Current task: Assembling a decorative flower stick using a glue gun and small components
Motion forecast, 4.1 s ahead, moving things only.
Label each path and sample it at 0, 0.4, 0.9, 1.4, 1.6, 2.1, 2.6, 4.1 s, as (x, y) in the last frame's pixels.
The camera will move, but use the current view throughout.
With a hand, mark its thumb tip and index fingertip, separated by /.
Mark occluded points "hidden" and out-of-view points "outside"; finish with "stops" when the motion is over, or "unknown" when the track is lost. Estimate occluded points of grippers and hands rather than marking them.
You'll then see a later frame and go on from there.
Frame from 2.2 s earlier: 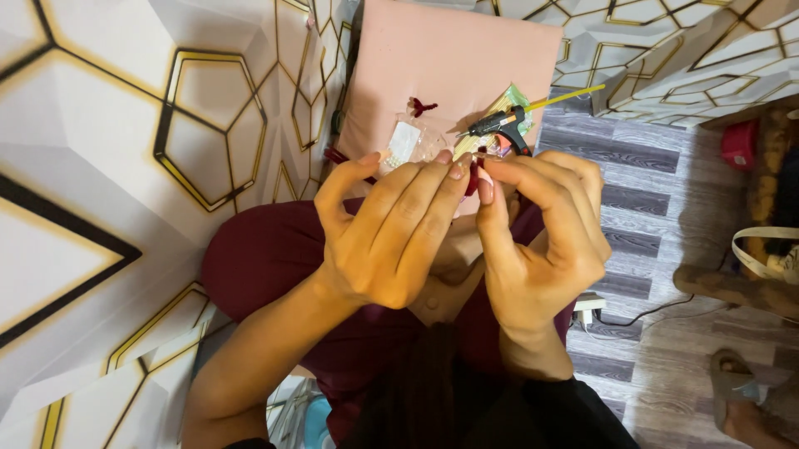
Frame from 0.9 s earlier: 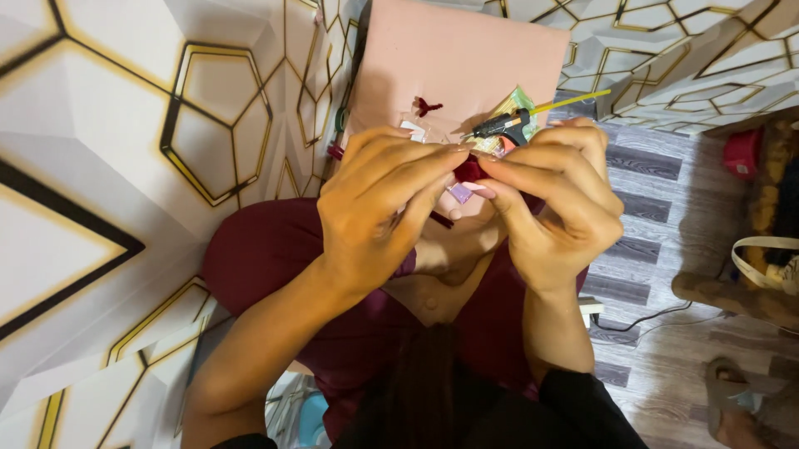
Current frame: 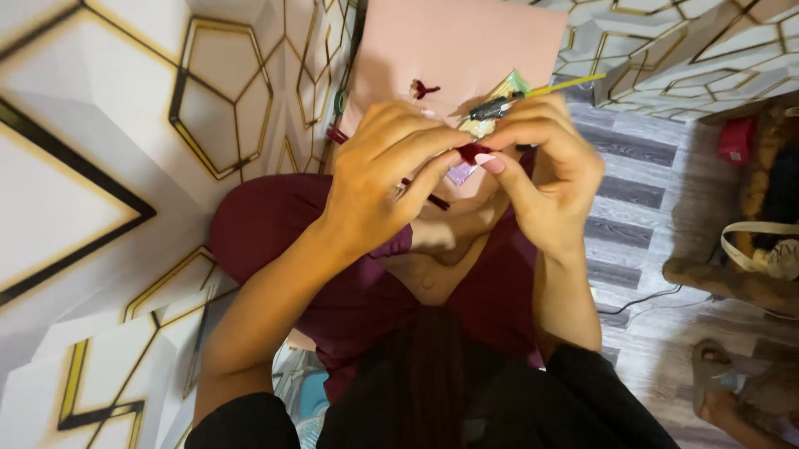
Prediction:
dark red pipe cleaner flower: (472, 153) (456, 132) (443, 110) (449, 118) (447, 118) (446, 113) (447, 117) (460, 137)
left hand: (458, 154)/(463, 137) (448, 138)/(448, 127) (437, 127)/(434, 115) (439, 134)/(436, 123) (437, 132)/(435, 126) (438, 135)/(437, 111) (439, 139)/(439, 110) (434, 130)/(459, 128)
right hand: (487, 154)/(487, 145) (469, 128)/(476, 125) (451, 113)/(454, 101) (456, 129)/(460, 109) (460, 125)/(461, 109) (457, 116)/(461, 106) (449, 122)/(462, 105) (455, 141)/(465, 133)

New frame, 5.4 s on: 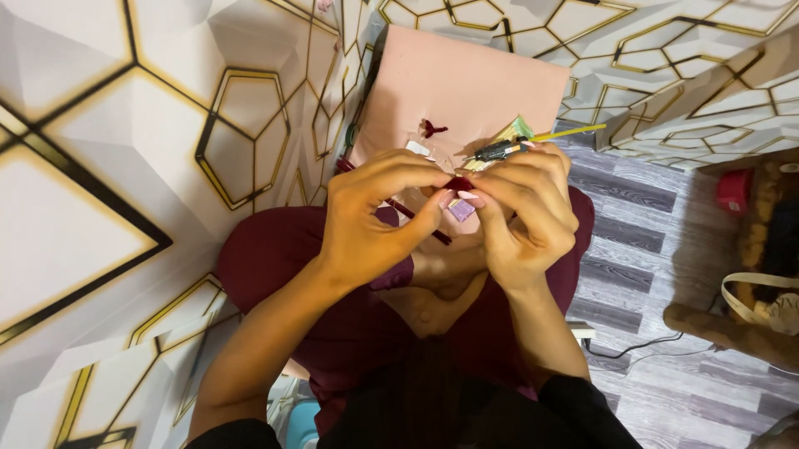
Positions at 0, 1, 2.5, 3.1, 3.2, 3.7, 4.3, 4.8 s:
dark red pipe cleaner flower: (458, 185) (439, 174) (472, 201) (474, 208) (467, 216) (459, 207) stops
left hand: (448, 188)/(455, 181) (445, 183)/(448, 162) (466, 196)/(466, 195) (470, 225)/(477, 206) (459, 227)/(463, 215) (457, 213)/(453, 200) (456, 212)/(451, 211) (452, 216)/(447, 212)
right hand: (462, 188)/(470, 179) (453, 175)/(450, 163) (474, 215)/(485, 228) (488, 221)/(486, 215) (477, 233)/(475, 229) (466, 224)/(472, 226) (458, 228)/(467, 253) (465, 222)/(471, 229)

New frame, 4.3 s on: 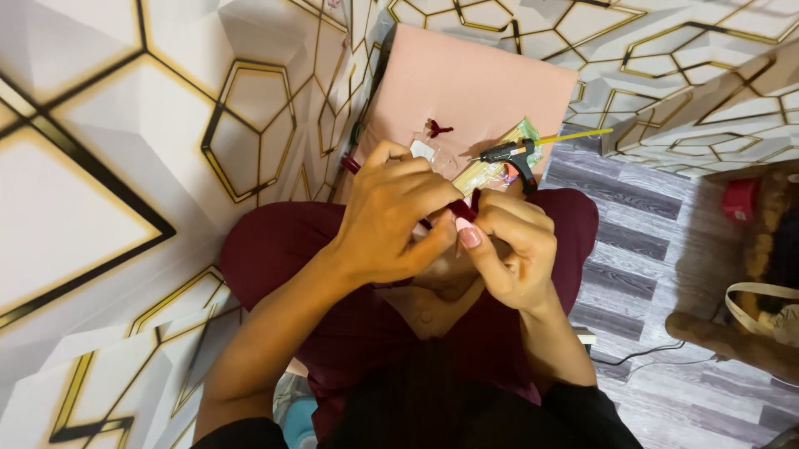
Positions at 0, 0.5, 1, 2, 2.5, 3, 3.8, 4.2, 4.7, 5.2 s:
dark red pipe cleaner flower: (462, 208) (458, 209) (454, 213) (434, 168) (456, 206) (453, 224) (497, 220) (495, 224) (460, 235) (486, 230)
left hand: (460, 211)/(455, 210) (456, 215)/(451, 211) (450, 216)/(448, 209) (426, 175)/(437, 182) (448, 208)/(455, 206) (439, 211)/(435, 213) (474, 218)/(467, 225) (482, 233)/(458, 227) (470, 217)/(426, 236) (488, 218)/(458, 241)
right hand: (462, 227)/(470, 253) (470, 221)/(475, 228) (457, 220)/(460, 228) (517, 188)/(518, 168) (473, 216)/(477, 214) (470, 232)/(474, 241) (492, 232)/(493, 260) (482, 239)/(480, 254) (486, 238)/(476, 234) (498, 233)/(490, 253)

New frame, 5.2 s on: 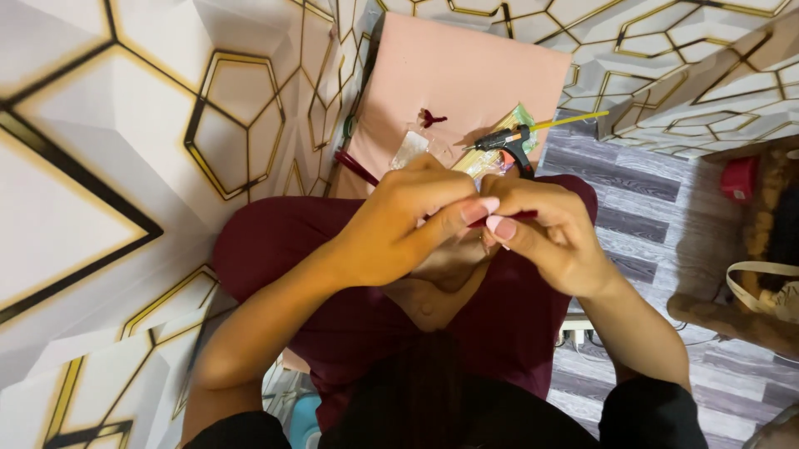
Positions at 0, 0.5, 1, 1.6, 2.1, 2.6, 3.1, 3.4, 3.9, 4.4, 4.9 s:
dark red pipe cleaner flower: (481, 221) (475, 208) (469, 197) (476, 226) (488, 223) (482, 233) (472, 204) (479, 235) (482, 229) stops
left hand: (482, 208)/(453, 233) (490, 226)/(475, 193) (470, 191)/(454, 195) (479, 214)/(452, 230) (467, 203)/(453, 231) (474, 222)/(452, 237) (488, 226)/(479, 188) (485, 222)/(430, 246) (492, 245)/(457, 224) (482, 239)/(472, 219) (475, 233)/(471, 226)
right hand: (493, 223)/(486, 244) (490, 209)/(491, 227) (480, 205)/(478, 217) (502, 229)/(489, 227) (500, 249)/(458, 221) (481, 242)/(477, 254) (493, 210)/(505, 237) (498, 243)/(493, 236) (491, 237)/(486, 259) (513, 222)/(498, 257) (499, 218)/(499, 250)

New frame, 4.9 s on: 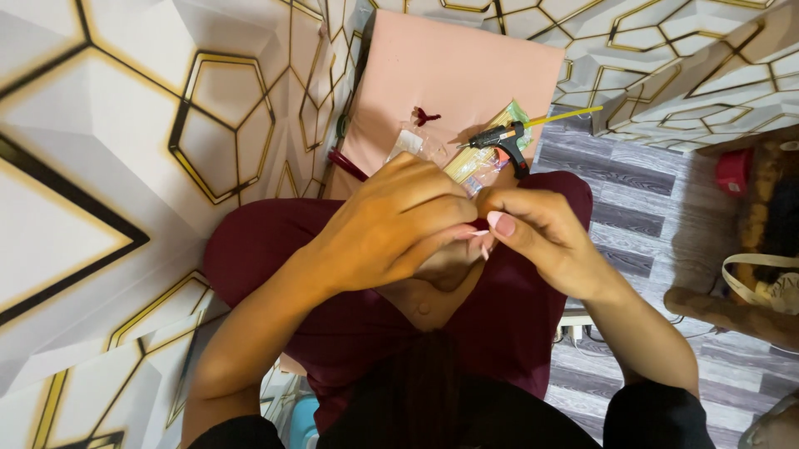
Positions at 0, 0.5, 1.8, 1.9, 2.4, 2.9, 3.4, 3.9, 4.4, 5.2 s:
dark red pipe cleaner flower: (481, 224) (486, 237) (477, 219) (475, 217) (477, 194) (479, 201) (480, 203) (479, 200) (463, 190) (468, 200)
left hand: (471, 232)/(467, 225) (467, 243)/(479, 234) (469, 211)/(471, 214) (469, 206)/(471, 209) (460, 190)/(454, 207) (465, 201)/(453, 219) (460, 201)/(455, 223) (455, 196)/(447, 219) (476, 200)/(452, 200) (472, 195)/(449, 204)
right hand: (496, 216)/(497, 248) (499, 237)/(486, 261) (495, 213)/(497, 223) (492, 212)/(495, 221) (497, 192)/(503, 188) (478, 212)/(481, 194) (493, 214)/(477, 194) (499, 203)/(476, 187) (488, 191)/(485, 189) (480, 190)/(473, 197)

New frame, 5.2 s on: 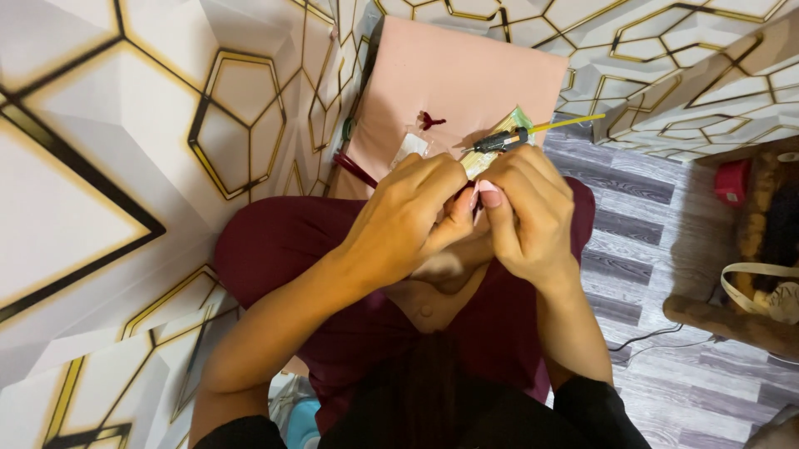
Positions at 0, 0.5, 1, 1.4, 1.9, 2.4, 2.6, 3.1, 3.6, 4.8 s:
dark red pipe cleaner flower: (477, 200) (483, 206) (483, 220) (501, 216) (487, 208) (483, 213) (481, 218) (495, 197) (499, 195) (488, 200)
left hand: (481, 194)/(458, 203) (479, 198)/(456, 214) (486, 209)/(460, 223) (486, 211)/(484, 223) (479, 215)/(473, 221) (468, 239)/(459, 230) (472, 252)/(461, 238) (472, 233)/(481, 206) (481, 226)/(472, 209) (477, 220)/(475, 202)
right hand: (489, 189)/(481, 197) (509, 192)/(496, 211) (495, 193)/(482, 213) (519, 199)/(491, 209) (507, 192)/(528, 186) (498, 240)/(506, 225) (500, 244)/(495, 224) (502, 216)/(512, 210) (496, 210)/(509, 207) (492, 217)/(504, 209)

